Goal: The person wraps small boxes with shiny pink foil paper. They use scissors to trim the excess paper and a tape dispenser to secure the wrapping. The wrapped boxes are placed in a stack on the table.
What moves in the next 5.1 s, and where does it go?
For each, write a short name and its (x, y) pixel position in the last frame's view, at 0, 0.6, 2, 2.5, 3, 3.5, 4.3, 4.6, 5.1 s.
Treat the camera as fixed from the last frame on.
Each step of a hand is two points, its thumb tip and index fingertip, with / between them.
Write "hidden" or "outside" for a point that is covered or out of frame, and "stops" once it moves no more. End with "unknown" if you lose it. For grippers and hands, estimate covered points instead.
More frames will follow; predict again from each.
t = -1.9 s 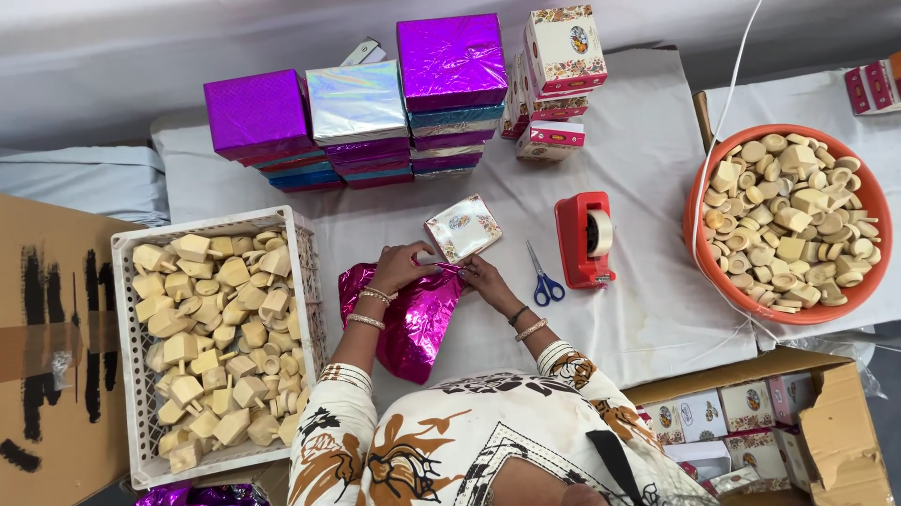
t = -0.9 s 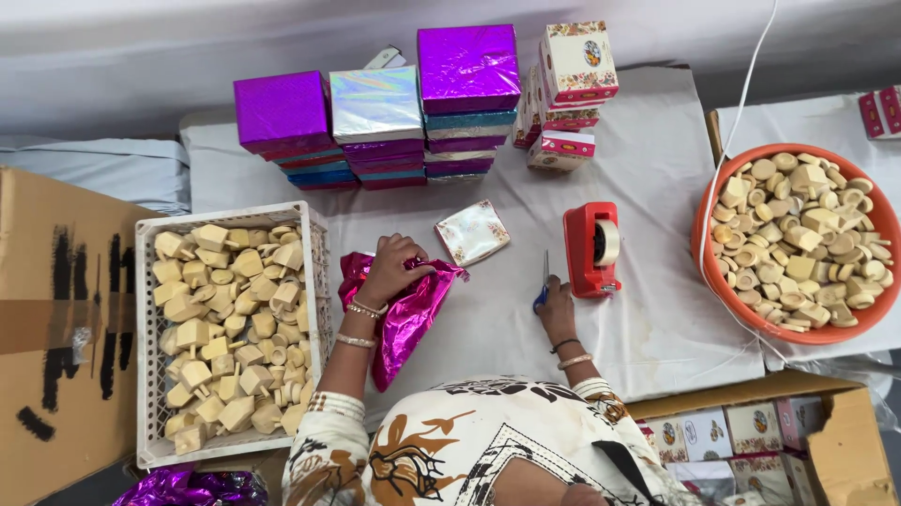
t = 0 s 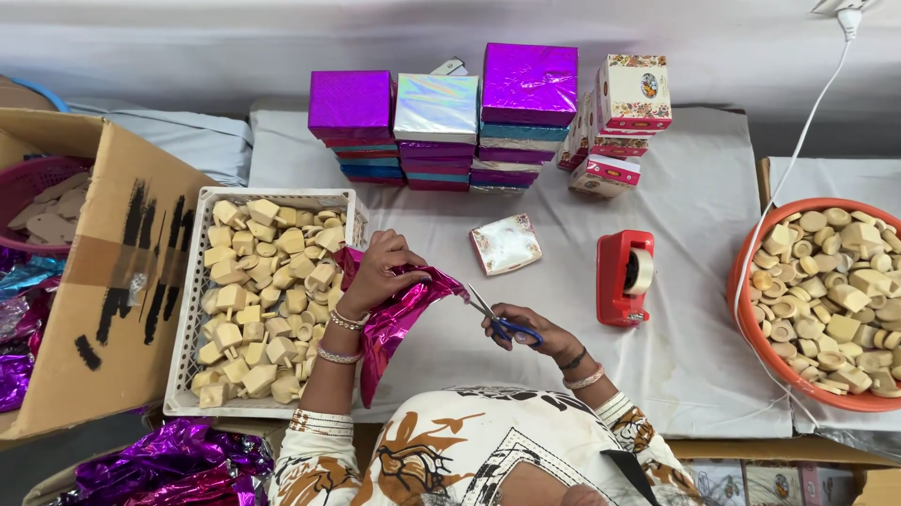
shiny pink foil sheet: (394, 312) (394, 312) (405, 314) (411, 320) (410, 322) (413, 326) (410, 329) (413, 329) (415, 337)
left hand: (430, 281)/(424, 269) (434, 289)/(430, 273) (449, 299)/(446, 277) (455, 302)/(451, 279) (457, 301)/(457, 278) (462, 303)/(461, 270) (463, 301)/(475, 269) (468, 302)/(478, 269) (473, 336)/(487, 269)
right hand: (517, 341)/(486, 326) (516, 337)/(490, 316) (520, 355)/(499, 328) (525, 351)/(500, 323) (529, 348)/(501, 323) (529, 353)/(499, 325) (527, 350)/(496, 324) (532, 347)/(499, 322) (539, 348)/(503, 325)

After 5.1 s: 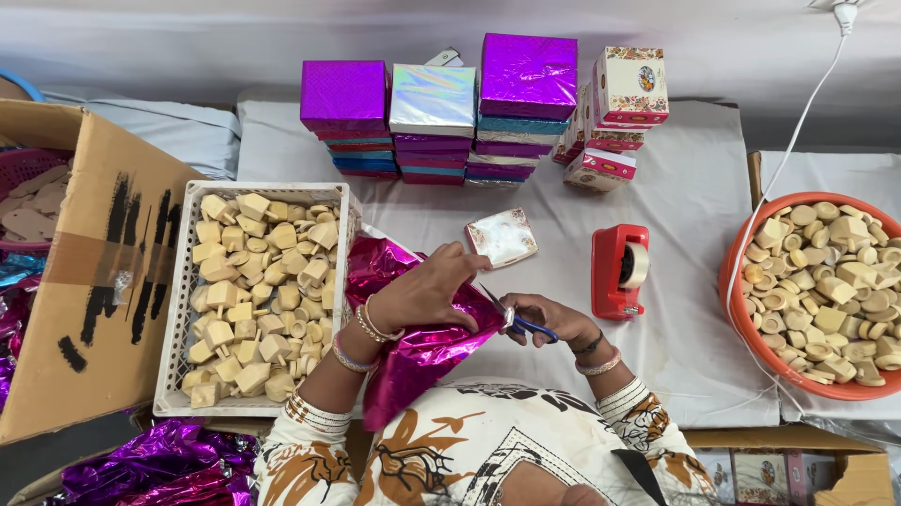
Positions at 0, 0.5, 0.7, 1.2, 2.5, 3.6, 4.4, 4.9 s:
shiny pink foil sheet: (414, 335) (415, 337) (413, 331) (418, 337) (411, 335) (391, 335) (400, 334) (388, 322)
blue-handled scissors: (517, 319) (513, 319) (511, 319) (515, 322) (503, 320) (492, 310) stops
left hand: (473, 333)/(487, 265) (477, 331)/(488, 263) (463, 290)/(472, 262) (479, 306)/(495, 267) (455, 304)/(445, 287) (442, 299)/(449, 276) (462, 314)/(463, 255) (412, 275)/(424, 259)
right hand: (539, 344)/(503, 321) (528, 351)/(507, 322) (530, 352)/(500, 323) (536, 348)/(502, 324) (521, 351)/(488, 324) (512, 340)/(477, 314) (508, 342)/(481, 310) (507, 345)/(482, 312)

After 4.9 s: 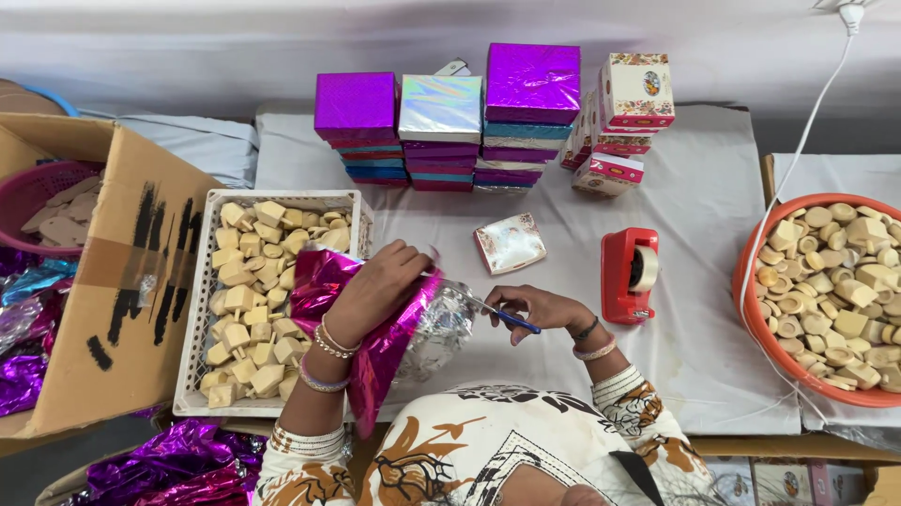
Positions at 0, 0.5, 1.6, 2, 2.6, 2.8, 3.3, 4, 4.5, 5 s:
shiny pink foil sheet: (391, 326) (402, 291) (473, 311) (476, 306) (473, 309) (473, 315) (449, 299) (426, 296) (424, 302) (428, 305)
blue-handled scissors: (503, 315) (544, 307) (550, 321) stops
cream floral box: (639, 90) (639, 90) (639, 90) (639, 90) (639, 90) (639, 90) (639, 90) (639, 90) (635, 88) (630, 114)
left hand: (415, 280)/(426, 264) (439, 268)/(449, 259) (529, 305)/(529, 300) (524, 295)/(525, 287) (505, 281)/(501, 274) (480, 282)/(479, 270) (420, 259)/(420, 251) (469, 313)/(472, 292) (469, 319)/(470, 299) (469, 321)/(470, 301)
right hand: (512, 350)/(487, 318) (549, 331)/(548, 304) (525, 315)/(526, 299) (523, 313)/(521, 301) (520, 303)/(517, 297) (517, 296)/(515, 290) (502, 278)/(499, 273) (643, 186)/(637, 191) (655, 108)/(647, 120) (651, 126)/(659, 125)

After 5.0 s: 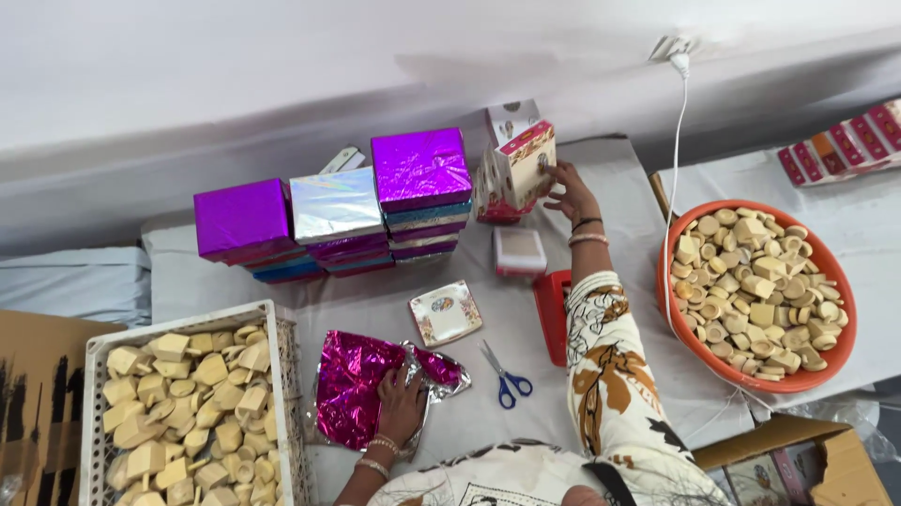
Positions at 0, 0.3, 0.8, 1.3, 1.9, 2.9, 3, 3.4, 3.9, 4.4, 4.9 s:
cream floral box: (525, 163) (518, 170) (583, 230) (625, 358) (625, 369) stops
cream floral box with window: (518, 252) (518, 252) (518, 252) (518, 252) (514, 260) (632, 352) stops
right hand: (548, 165)/(554, 159) (534, 170)/(552, 159) (600, 236)/(601, 229) (648, 363)/(641, 370) (485, 273)/(510, 251) (672, 366)/(653, 348) (677, 360)/(656, 342) (642, 358)/(655, 339) (706, 366)/(711, 355) (684, 368)/(690, 358) (659, 338)/(670, 337)

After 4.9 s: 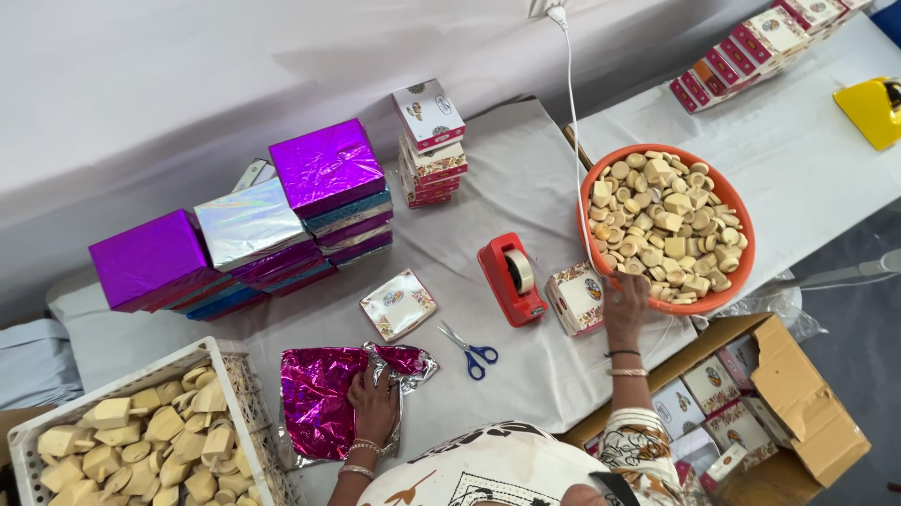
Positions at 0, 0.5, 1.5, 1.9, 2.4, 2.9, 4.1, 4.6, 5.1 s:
white box with pink sides: (428, 114) (428, 114) (591, 292) (588, 294) (575, 284) (574, 291) (574, 291) hidden hidden
cream floral box: (435, 157) (435, 157) (435, 157) (435, 157) (435, 157) (435, 157) (582, 276) (591, 272) (591, 272)
small stack of floral boxes: hidden hidden (449, 177) (449, 177) (449, 177) (449, 177) (449, 177) (449, 177) (435, 152)
right hand: (604, 278)/(613, 275) (436, 162)/(465, 123) (572, 323)/(610, 302) (569, 324)/(609, 300) (598, 298)/(603, 297) (566, 260)/(587, 248) (606, 283)/(607, 276) (528, 224)/(544, 205) (407, 198)/(432, 159)

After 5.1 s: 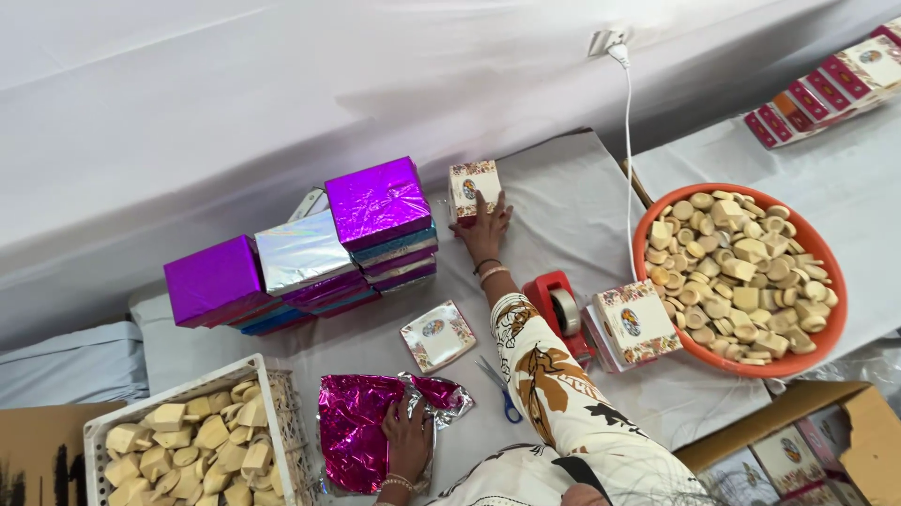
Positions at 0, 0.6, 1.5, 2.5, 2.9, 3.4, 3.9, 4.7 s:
small stack of floral boxes: (476, 190) (571, 227) (651, 380) (654, 394) stops
cream floral box: hidden (469, 208) (469, 208) (475, 208) (470, 217) (701, 370) (669, 382) (661, 375)
right hand: (449, 228)/(476, 190) (542, 281)/(588, 247) (598, 387)/(654, 387) (474, 219)/(508, 211) (471, 227)/(484, 221) (695, 396)/(730, 397) (659, 399)/(674, 408) (741, 423)/(740, 430)

